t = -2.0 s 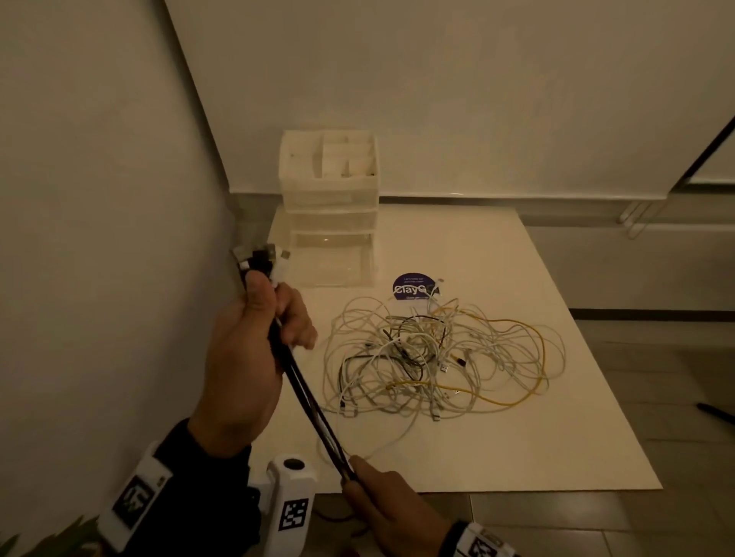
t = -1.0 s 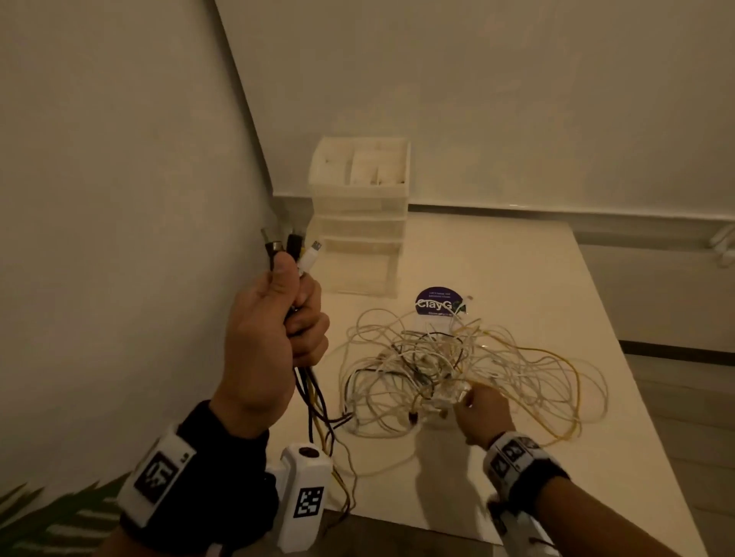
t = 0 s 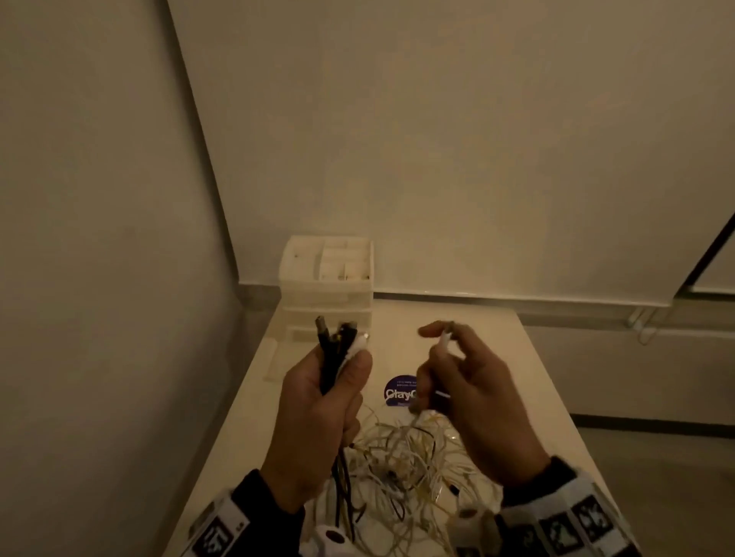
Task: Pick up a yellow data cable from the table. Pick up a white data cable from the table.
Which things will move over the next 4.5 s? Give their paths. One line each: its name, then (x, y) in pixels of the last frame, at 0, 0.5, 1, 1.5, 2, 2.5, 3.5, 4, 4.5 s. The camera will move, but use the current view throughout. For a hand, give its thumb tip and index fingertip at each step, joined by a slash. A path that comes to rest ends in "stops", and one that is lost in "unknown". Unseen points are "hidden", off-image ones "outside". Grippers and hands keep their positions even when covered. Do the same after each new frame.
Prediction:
bundle of data cables: (335, 385) (357, 355) (261, 298) (327, 354) (348, 340) (202, 335) (305, 367) hidden hidden
white data cable: (436, 362) (384, 396) (320, 388) (363, 330) (400, 352) (328, 354) (365, 401) hidden hidden
tangle of white and yellow cables: (413, 482) (402, 470) (426, 478) (399, 469) (424, 482) (412, 479) (412, 479) (429, 481) (429, 481)
left hand: (369, 352)/(359, 382) (401, 344)/(401, 323) (241, 239)/(264, 291) (359, 359)/(362, 341) (362, 333)/(370, 356) (227, 297)/(237, 334) (332, 365)/(346, 372) unknown
right hand: (437, 350)/(422, 338) (379, 356)/(397, 355) (374, 440)/(377, 461) (381, 338)/(378, 355) (404, 391)/(400, 417) (416, 420)/(413, 430) (408, 453)/(396, 472) unknown

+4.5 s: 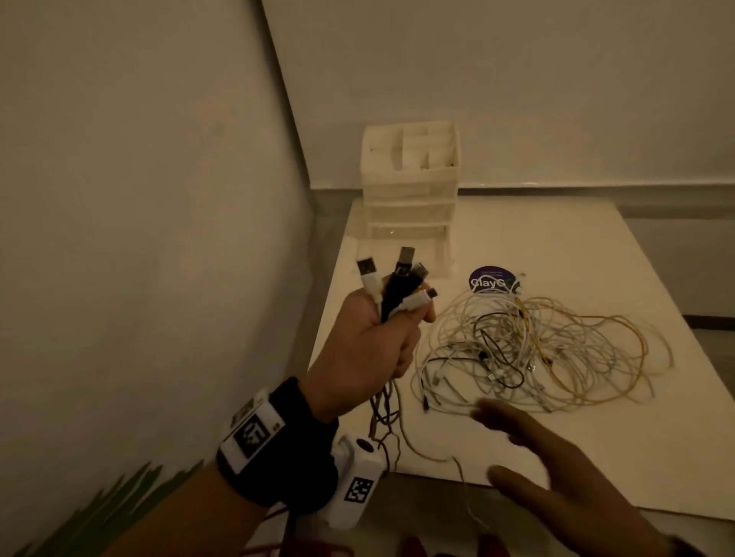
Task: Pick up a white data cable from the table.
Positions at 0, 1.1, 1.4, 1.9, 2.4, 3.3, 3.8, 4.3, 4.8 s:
bundle of data cables: hidden (331, 332) (328, 349) (348, 333) (390, 291) (468, 253) (417, 196) (472, 238) (492, 210)
white data cable: hidden (451, 384) (451, 384) (451, 376) (521, 284) (519, 227) (486, 252) (531, 241) (564, 189)
tangle of white and yellow cables: (528, 350) (528, 350) (528, 350) (528, 350) (519, 351) (580, 327) (547, 342) (528, 338) (537, 340)

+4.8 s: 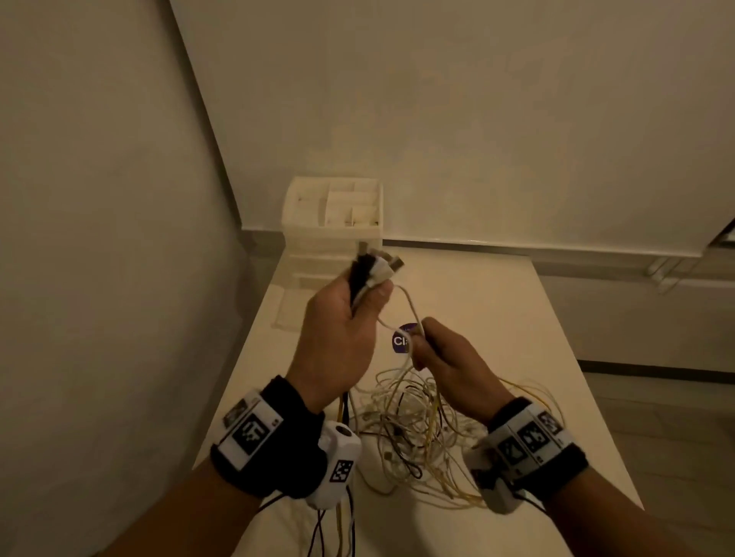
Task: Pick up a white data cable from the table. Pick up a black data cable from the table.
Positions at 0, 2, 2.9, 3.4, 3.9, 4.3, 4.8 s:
bundle of data cables: (358, 310) hidden (186, 497) (141, 492) (305, 369) (390, 333) (319, 354)
white data cable: (411, 308) hidden outside outside hidden hidden hidden
black braided data cable: (373, 441) (373, 441) (373, 441) (337, 443) (415, 398) (425, 389) (344, 372)
tangle of white and yellow cables: (423, 436) (372, 475) (372, 475) (372, 475) (410, 445) (453, 410) (420, 435)

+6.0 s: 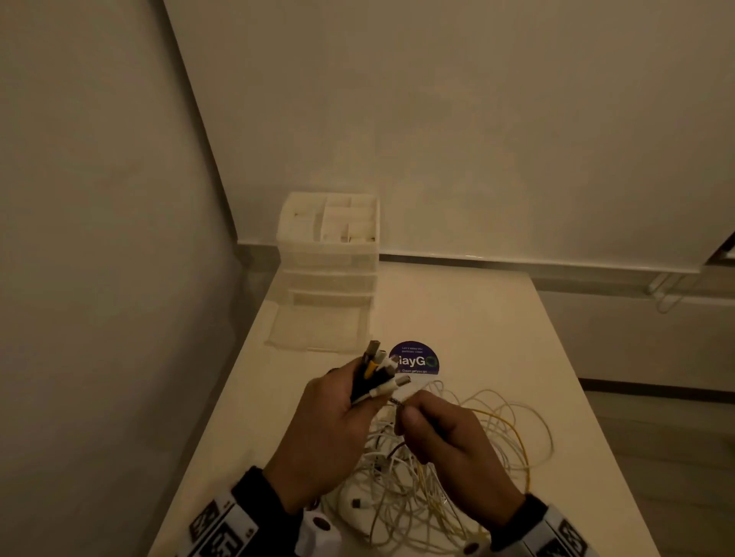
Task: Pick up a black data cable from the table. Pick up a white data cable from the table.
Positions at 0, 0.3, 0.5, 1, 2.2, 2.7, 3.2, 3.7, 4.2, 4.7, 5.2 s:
bundle of data cables: (367, 385) (311, 353) (245, 336) (359, 378) (299, 367) (301, 360) (219, 401) (154, 444) (148, 526) (174, 494) (141, 507)
black braided data cable: (397, 404) (377, 371) (350, 346) (402, 345) (393, 320) (397, 303) (343, 430) outside outside outside hidden
long white data cable: hidden hidden hidden hidden hidden hidden hidden (308, 533) (308, 533) (308, 533) (333, 486)
tangle of white and yellow cables: (425, 477) (425, 469) (432, 466) (401, 488) (411, 463) (417, 473) (421, 480) stops
left hand: (396, 383)/(403, 374) (337, 319)/(343, 340) (256, 277)/(261, 306) (392, 376)/(399, 365) (325, 341)/(333, 341) (327, 337)/(336, 333) (249, 355)/(258, 370) (199, 388)/(163, 414) (55, 509)/(126, 519) (90, 496)/(135, 508) (125, 434)/(128, 474)
right hand: (404, 409)/(403, 442) (413, 413)/(419, 442) (416, 422)/(427, 447) (401, 379)/(410, 424) (441, 356)/(426, 359) (444, 346)/(428, 351) unknown

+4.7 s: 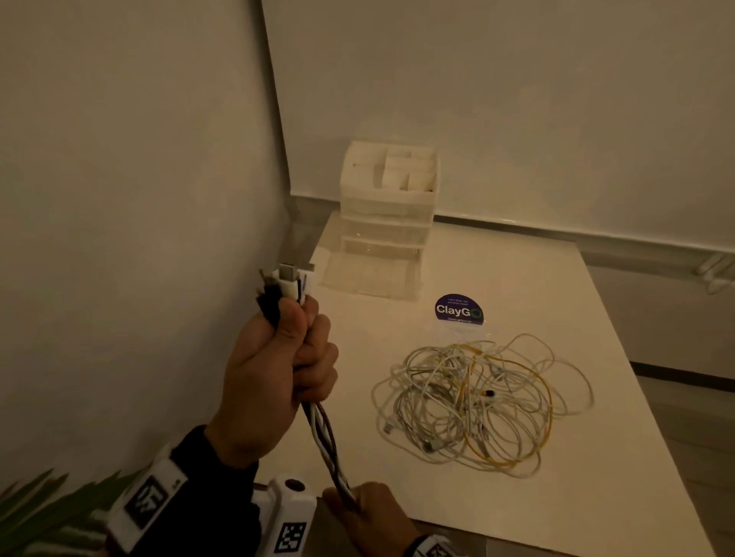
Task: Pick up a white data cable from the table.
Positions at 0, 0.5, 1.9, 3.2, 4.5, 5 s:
bundle of data cables: (299, 356) (310, 333) (451, 248) (473, 268) (479, 265) (468, 272)
long white data cable: (388, 419) (394, 398) (494, 282) (522, 329) (459, 211) (423, 210)
tangle of white and yellow cables: (471, 404) (471, 404) (486, 354) (492, 376) (489, 377) (481, 373)
left hand: (303, 298)/(303, 336) (305, 273)/(295, 312) (491, 223)/(480, 242) (509, 274)/(511, 259) (506, 269)/(509, 257) (484, 279)/(496, 271)
right hand: (322, 499)/(338, 545) (399, 422)/(379, 400) (483, 236)/(485, 241) (486, 285)/(476, 303) (490, 275)/(486, 279) (471, 288)/(463, 302)

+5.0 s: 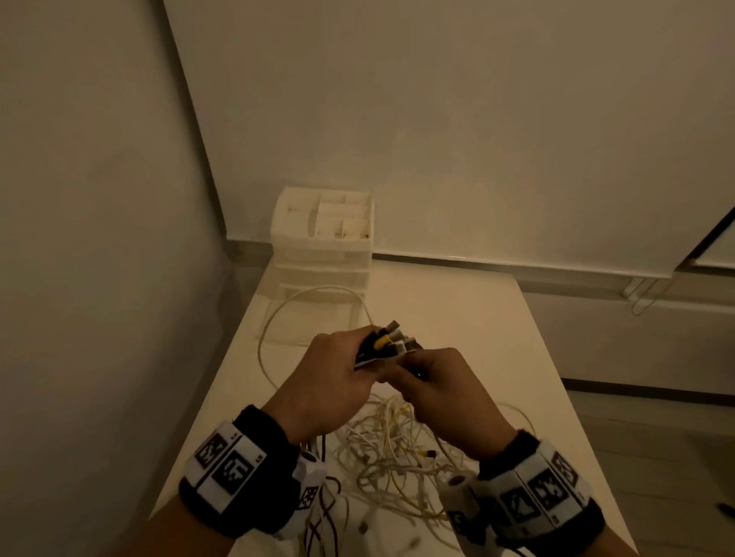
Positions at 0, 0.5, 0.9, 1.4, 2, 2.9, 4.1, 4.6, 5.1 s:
bundle of data cables: (377, 350) (244, 282) (311, 311) (402, 312) (382, 289) (415, 341) (344, 271) (408, 332) (390, 337)
long white data cable: (322, 288) (340, 336) (430, 286) (449, 380) (417, 325) (433, 283) (447, 271) (440, 364) (425, 316)
tangle of white and yellow cables: (400, 459) (404, 451) (405, 454) (429, 444) (415, 434) (413, 436) (420, 429) (423, 421) (417, 438)
left hand: (394, 357)/(406, 347) (262, 241)/(261, 234) (344, 304)/(342, 290) (437, 314)/(432, 299) (386, 295)/(398, 285) (407, 342)/(445, 312) (355, 274)/(350, 251) (411, 339)/(423, 342) (402, 346)/(416, 331)
right hand: (383, 366)/(375, 383) (408, 413)/(404, 425) (447, 352)/(435, 351) (424, 334)/(420, 342) (414, 363)/(406, 366) (422, 356)/(409, 366) (444, 369)/(434, 371) (432, 352)/(423, 357) (443, 333)/(436, 341)

